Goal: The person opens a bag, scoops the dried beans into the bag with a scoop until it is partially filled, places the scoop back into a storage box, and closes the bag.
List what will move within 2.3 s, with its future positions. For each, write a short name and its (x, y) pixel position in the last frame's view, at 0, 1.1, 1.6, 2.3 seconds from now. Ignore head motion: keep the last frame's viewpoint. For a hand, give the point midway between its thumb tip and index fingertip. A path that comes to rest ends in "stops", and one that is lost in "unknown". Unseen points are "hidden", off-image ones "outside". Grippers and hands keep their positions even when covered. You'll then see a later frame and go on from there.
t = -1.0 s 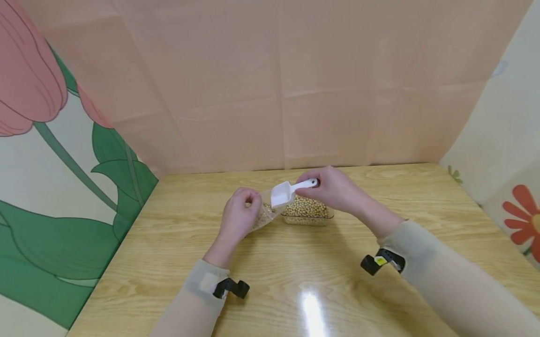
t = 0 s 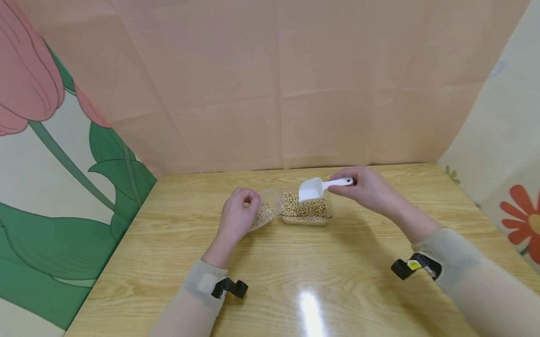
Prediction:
white plastic scoop: (318, 188) (328, 191) (324, 197) (315, 200)
right hand: (339, 187) (343, 189) (339, 194) (333, 200)

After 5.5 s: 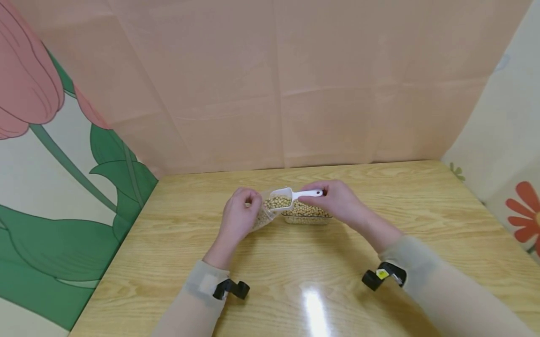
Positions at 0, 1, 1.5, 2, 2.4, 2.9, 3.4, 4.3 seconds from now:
white plastic scoop: (287, 198) (290, 194) (309, 189) (324, 194) (327, 196) (327, 199) (319, 204) (308, 205)
right hand: (310, 197) (309, 195) (332, 190) (347, 193) (348, 193) (344, 194) (336, 201) (328, 205)

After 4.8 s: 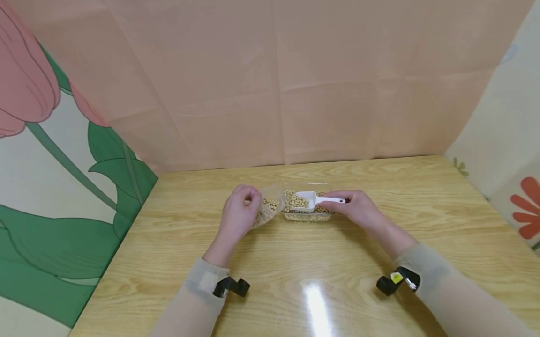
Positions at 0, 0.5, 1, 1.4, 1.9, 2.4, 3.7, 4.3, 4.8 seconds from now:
white plastic scoop: (311, 200) (316, 197) (318, 193) (311, 192) (297, 194) (286, 195) (286, 180) (295, 180) (316, 186)
clear zip bag: (268, 206) (268, 206) (268, 206) (268, 206) (266, 210) (264, 212) (251, 205) (251, 205) (257, 205)
left hand: (269, 199) (268, 200) (269, 200) (268, 200) (269, 200) (268, 200) (255, 187) (252, 187) (259, 190)
right hand: (332, 201) (338, 200) (343, 196) (337, 192) (321, 194) (309, 193) (308, 183) (320, 183) (340, 188)

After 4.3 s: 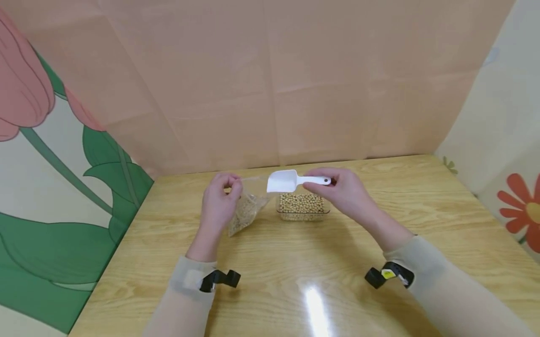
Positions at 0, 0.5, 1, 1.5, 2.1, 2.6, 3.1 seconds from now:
white plastic scoop: (290, 181) (311, 186) (324, 194) (324, 192) (320, 196) (312, 198) (303, 199)
clear zip bag: (247, 206) (254, 205) (256, 206) stops
left hand: (248, 188) (255, 191) (258, 193) stops
right hand: (314, 183) (334, 188) (344, 193) (339, 190) (335, 193) (330, 197) (322, 200)

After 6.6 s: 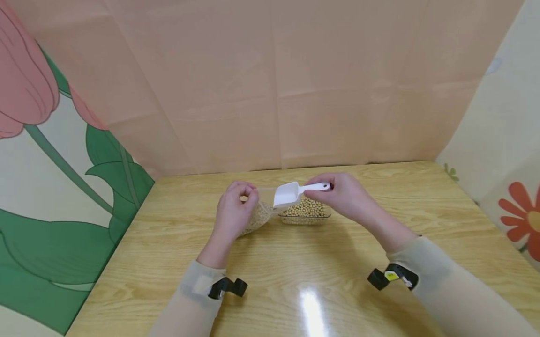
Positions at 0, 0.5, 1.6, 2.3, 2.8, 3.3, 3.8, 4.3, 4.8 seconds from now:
white plastic scoop: (294, 193) (305, 193) (312, 200) (320, 200) (325, 204) stops
clear storage box of beans: (305, 209) (305, 209) (305, 207) (316, 206) (330, 212) stops
left hand: (264, 198) (263, 198) (262, 196) (262, 196) (263, 196) (265, 193) (266, 192) (268, 194) (263, 179)
right hand: (315, 191) (331, 192) (331, 202) (341, 202) (349, 190) (318, 196) (285, 204) (279, 209) (282, 210)

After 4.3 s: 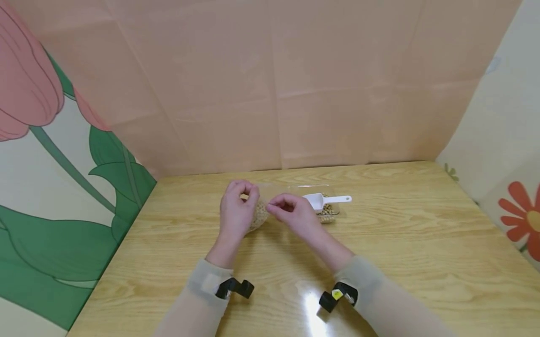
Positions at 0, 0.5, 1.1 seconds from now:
left hand: (266, 193) (262, 179) (283, 178)
right hand: (277, 208) (280, 209) (292, 213)

